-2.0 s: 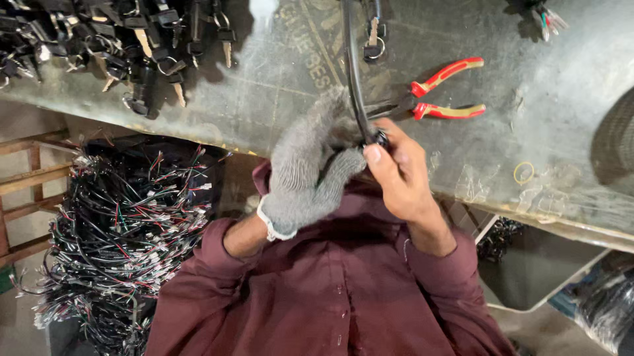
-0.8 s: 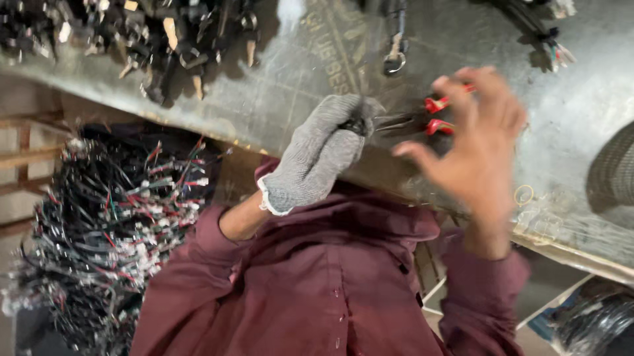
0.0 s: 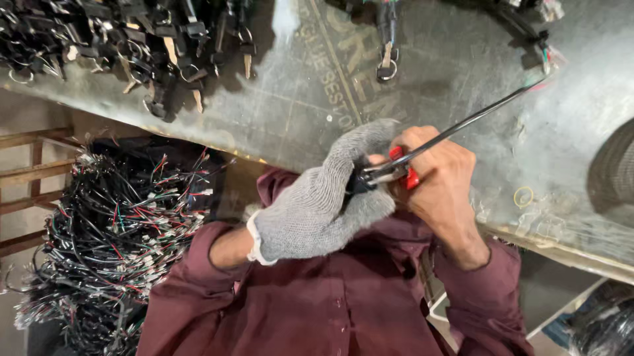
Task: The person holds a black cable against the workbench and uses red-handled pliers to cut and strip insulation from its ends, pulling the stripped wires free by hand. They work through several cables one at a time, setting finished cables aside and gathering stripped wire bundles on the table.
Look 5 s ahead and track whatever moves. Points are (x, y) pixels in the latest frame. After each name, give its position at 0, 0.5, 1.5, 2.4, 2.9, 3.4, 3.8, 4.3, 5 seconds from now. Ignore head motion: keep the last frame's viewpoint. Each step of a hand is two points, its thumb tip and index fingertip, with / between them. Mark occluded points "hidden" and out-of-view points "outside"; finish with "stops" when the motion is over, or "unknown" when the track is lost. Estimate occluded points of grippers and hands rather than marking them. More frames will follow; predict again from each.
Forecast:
red-handled pliers: (398, 170) (392, 168) (391, 169) (414, 123) stops
black ignition switch cable: (421, 148) (425, 131) (435, 151) hidden hidden hidden hidden hidden hidden
black ignition switch cable: hidden hidden hidden outside outside (385, 101) (468, 152) (297, 167) (405, 244)
left hand: (379, 202)/(373, 128) (385, 204)/(377, 140) (357, 204)/(376, 143) outside outside (351, 188)/(367, 159) (350, 158)/(363, 146) (290, 157)/(297, 161) (373, 251)/(380, 235)
right hand: (375, 154)/(398, 152) (386, 167)/(390, 151) (370, 171)/(386, 149) (452, 263)/(463, 264) outside (393, 119)/(369, 103) (456, 157)/(416, 155) (303, 197)/(306, 180) outside/(539, 285)

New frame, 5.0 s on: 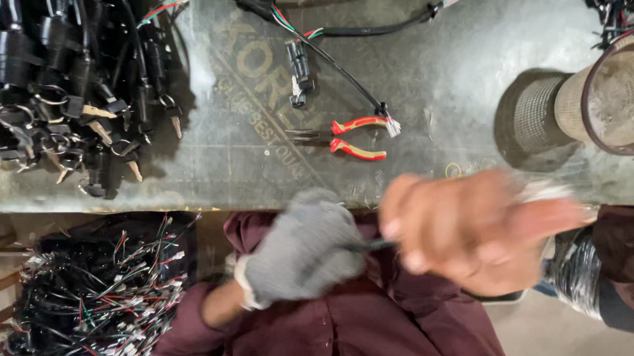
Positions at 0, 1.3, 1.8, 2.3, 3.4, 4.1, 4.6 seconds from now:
red-handled pliers: (339, 137) (339, 137) (339, 137) (339, 137) (387, 142) (335, 180) (341, 189)
black ignition switch cable: (374, 244) (261, 158) (302, 140) (303, 165) (349, 140) (344, 157) (339, 149)
black plastic switch cover: hidden (345, 184) (338, 179) (332, 197) hidden hidden hidden
left hand: (350, 261)/(352, 243) (333, 198)/(316, 161) (337, 191)/(312, 144) (331, 213)/(335, 190) (316, 188)/(325, 165) (316, 227)/(295, 175) (326, 218)/(298, 164)
right hand: (564, 214)/(491, 240) (343, 190)/(342, 166) (347, 179)/(333, 165) (333, 205)/(309, 185) (356, 156)/(366, 141) (330, 183)/(334, 171) (333, 192)/(345, 174)

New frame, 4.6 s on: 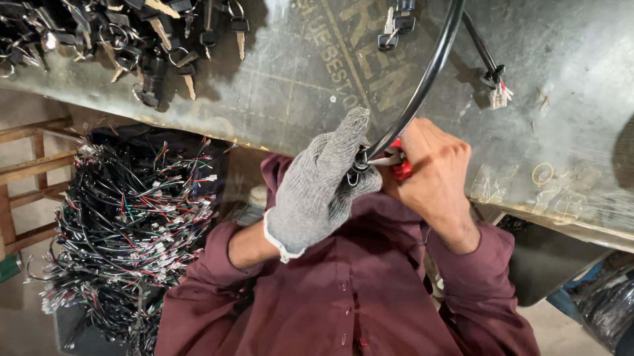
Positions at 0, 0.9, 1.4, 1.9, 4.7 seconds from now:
red-handled pliers: (396, 160) (398, 165) (398, 112) (396, 113) (388, 110)
black ignition switch cable: (408, 114) (417, 152) hidden hidden hidden
left hand: (368, 184)/(358, 119) (357, 204)/(379, 147) (113, 84)/(7, 16) (136, 15)/outside (303, 116)/(294, 61)
right hand: (381, 156)/(401, 142) (360, 156)/(377, 145) (356, 128)/(408, 88) (357, 120)/(404, 86) outside

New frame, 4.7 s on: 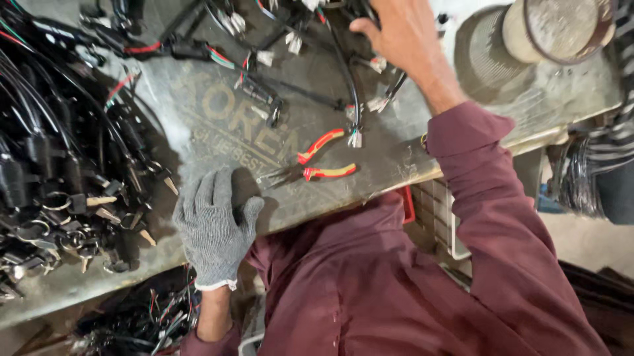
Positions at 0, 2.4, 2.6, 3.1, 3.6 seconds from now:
bundle of black wired cables: (322, 25) outside outside outside outside
left hand: (258, 202)/(225, 169) outside outside outside outside

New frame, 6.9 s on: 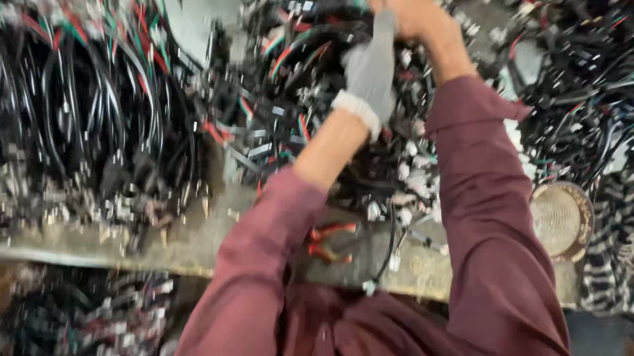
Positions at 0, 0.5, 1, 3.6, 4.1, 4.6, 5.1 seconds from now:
bundle of black wired cables: (332, 84) (326, 84) (344, 85) (354, 104) (364, 131) stops
left hand: outside/(400, 47) (316, 170)/(361, 159) (337, 150)/(375, 121) (428, 33)/(405, 38) (260, 65)/(282, 41) (268, 216)/(301, 187) (261, 192)/(282, 156)

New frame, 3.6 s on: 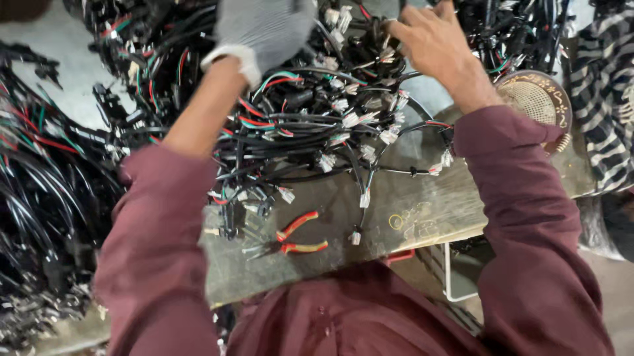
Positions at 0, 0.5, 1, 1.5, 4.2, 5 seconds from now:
bundle of black wired cables: (277, 94) (284, 122) stops
left hand: outside/(283, 8) (162, 107)/(166, 77) (251, 234)/(267, 195) (239, 214)/(242, 172) unknown
right hand: (400, 46)/(379, 18) (525, 120)/(462, 67) (411, 228)/(372, 191) (349, 245)/(320, 206) (281, 195)/(281, 154) (395, 202)/(371, 236)

